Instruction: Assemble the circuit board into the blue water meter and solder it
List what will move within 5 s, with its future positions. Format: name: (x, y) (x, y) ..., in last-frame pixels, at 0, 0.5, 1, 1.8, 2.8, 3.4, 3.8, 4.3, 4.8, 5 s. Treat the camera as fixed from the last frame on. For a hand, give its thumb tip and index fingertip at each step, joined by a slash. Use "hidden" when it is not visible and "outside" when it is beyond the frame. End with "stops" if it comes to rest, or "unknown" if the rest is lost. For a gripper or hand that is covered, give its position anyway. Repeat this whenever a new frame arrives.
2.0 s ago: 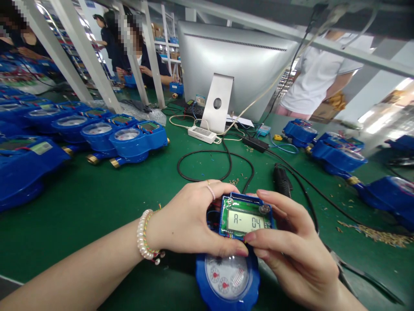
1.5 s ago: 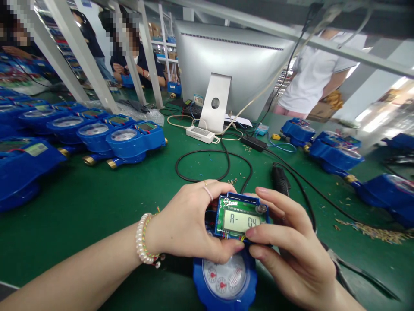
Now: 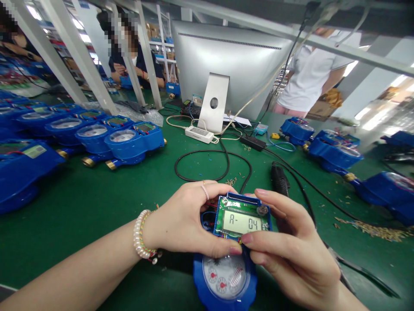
green circuit board with LCD in blue tray: (243, 219) (243, 220) (242, 220) (243, 217) (260, 199) (260, 199) (258, 200) (256, 200) stops
left hand: (241, 257)/(242, 210) (241, 260)/(241, 206) (242, 256)/(241, 209) (226, 237)/(240, 195) (238, 216)/(245, 211) (238, 216)/(244, 220) (233, 214)/(238, 220) (230, 211)/(234, 219) (231, 214)/(236, 222) (232, 215)/(237, 222)
right hand: (255, 249)/(245, 242) (256, 248)/(254, 238) (254, 246)/(247, 243) (255, 244)/(252, 231) (262, 219)/(274, 207) (264, 222)/(261, 216) (261, 220)/(258, 216) (259, 221)/(256, 216) (260, 221)/(252, 215) (260, 221)/(252, 214)

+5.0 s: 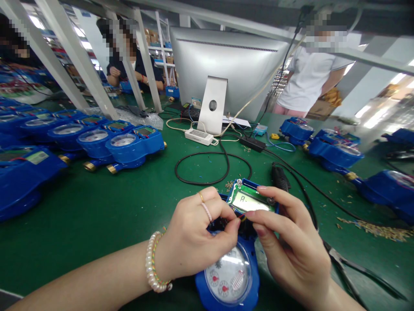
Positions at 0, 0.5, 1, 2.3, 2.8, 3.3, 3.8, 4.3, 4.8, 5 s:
green circuit board with LCD in blue tray: (252, 201) (250, 203) (254, 207) (249, 211) (248, 213) stops
left hand: (231, 217)/(236, 225) (232, 220)/(233, 226) (243, 224)/(236, 179) (240, 236)/(241, 187) (241, 236)/(237, 189) (239, 238)/(236, 189) (238, 236)/(233, 189) (244, 245)/(237, 189) (240, 239)/(236, 191) (241, 240)/(237, 191)
right hand: (259, 223)/(251, 216) (259, 223)/(248, 216) (265, 230)/(255, 225) (262, 235)/(250, 232) (260, 237)/(252, 235) (259, 237)/(250, 232) (258, 239)/(247, 233) (258, 235)/(246, 230) stops

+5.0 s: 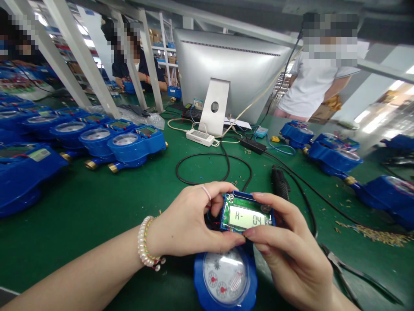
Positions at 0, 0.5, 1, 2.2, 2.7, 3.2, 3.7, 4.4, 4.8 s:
right hand: (259, 238)/(248, 235) (259, 238)/(246, 235) (261, 240)/(249, 236) (259, 241)/(247, 238) (259, 240)/(247, 236) (258, 237)/(246, 235) (259, 239)/(251, 227) (271, 259)/(264, 191) (237, 240)/(241, 182)

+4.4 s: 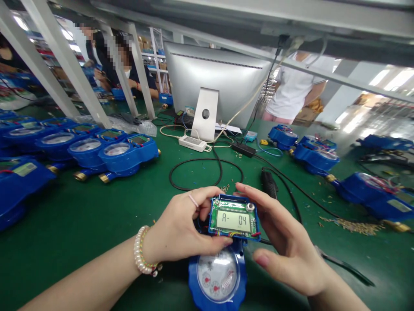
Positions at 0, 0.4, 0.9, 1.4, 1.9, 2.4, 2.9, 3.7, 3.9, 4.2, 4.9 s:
green circuit board with LCD in blue tray: (234, 218) (238, 219) (235, 218) (239, 208) (239, 206) (237, 206) (239, 206) (238, 210) stops
left hand: (227, 241)/(223, 195) (229, 242)/(229, 197) (233, 239)/(227, 195) (213, 229)/(215, 211) (215, 218)/(213, 216) (211, 234)/(219, 225) (227, 220)/(216, 214) (226, 221)/(219, 223) (223, 222)/(218, 225) (225, 220)/(219, 222) (222, 219)/(213, 222)
right hand: (255, 254)/(249, 193) (227, 240)/(229, 187) (216, 238)/(222, 194) (225, 215)/(231, 190) (222, 213)/(229, 189) (221, 212)/(228, 187) (222, 215)/(228, 191) (228, 223)/(232, 194) (227, 220)/(231, 193) (225, 219)/(229, 193) (222, 222)/(227, 194)

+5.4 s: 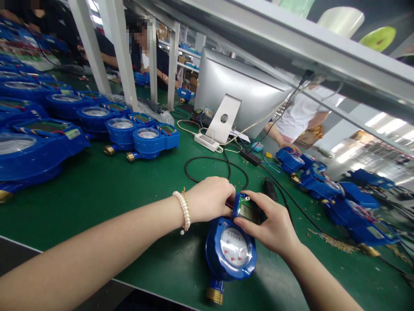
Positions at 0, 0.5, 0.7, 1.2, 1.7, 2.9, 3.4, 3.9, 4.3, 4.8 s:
left hand: (231, 209)/(230, 208) (234, 207)/(238, 198) (236, 208)/(237, 208) (228, 203)/(231, 208) (216, 202)/(233, 197) (233, 212)/(239, 194) (234, 215)/(236, 199) (235, 214)/(235, 199) (232, 213)/(236, 199) (232, 214)/(238, 198)
right hand: (237, 218)/(241, 195) (240, 217)/(246, 195) (240, 217)/(246, 195) (236, 216)/(241, 194) (233, 216)/(238, 194) (229, 218)/(233, 191) (259, 205)/(244, 192) (256, 218)/(250, 197) (265, 214)/(249, 198) (255, 221)/(251, 199)

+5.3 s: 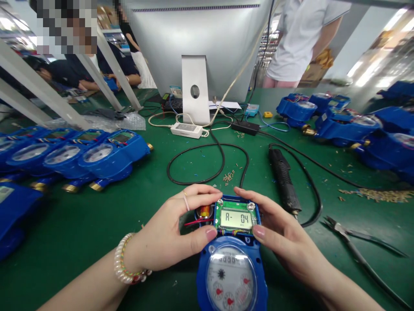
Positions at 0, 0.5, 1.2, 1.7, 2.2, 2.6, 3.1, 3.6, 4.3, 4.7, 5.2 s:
green circuit board with LCD in blue tray: (235, 217) (234, 217) (234, 216) (234, 217) (228, 218) (230, 218) (234, 219) (239, 219) (237, 219) (238, 219) (229, 209)
blue water meter with open housing: (231, 263) (230, 266) (229, 270) (229, 273) (226, 275) (231, 277) (230, 276) (237, 275) (234, 264) (232, 253) (215, 225)
left hand: (216, 231)/(225, 200) (207, 224)/(223, 200) (215, 230)/(220, 197) (215, 230)/(220, 198) (217, 230)/(220, 198) (217, 229)/(221, 198) (211, 233)/(214, 195) (227, 234)/(230, 200) (223, 235)/(225, 199) (227, 238)/(215, 186) (218, 224)/(217, 173)
right hand: (254, 228)/(243, 195) (251, 225)/(242, 193) (248, 224)/(240, 193) (230, 241)/(227, 193) (221, 219)/(212, 195) (220, 217)/(213, 196) (217, 233)/(214, 195) (229, 249)/(228, 181) (257, 233)/(247, 198) (257, 235)/(246, 200) unknown

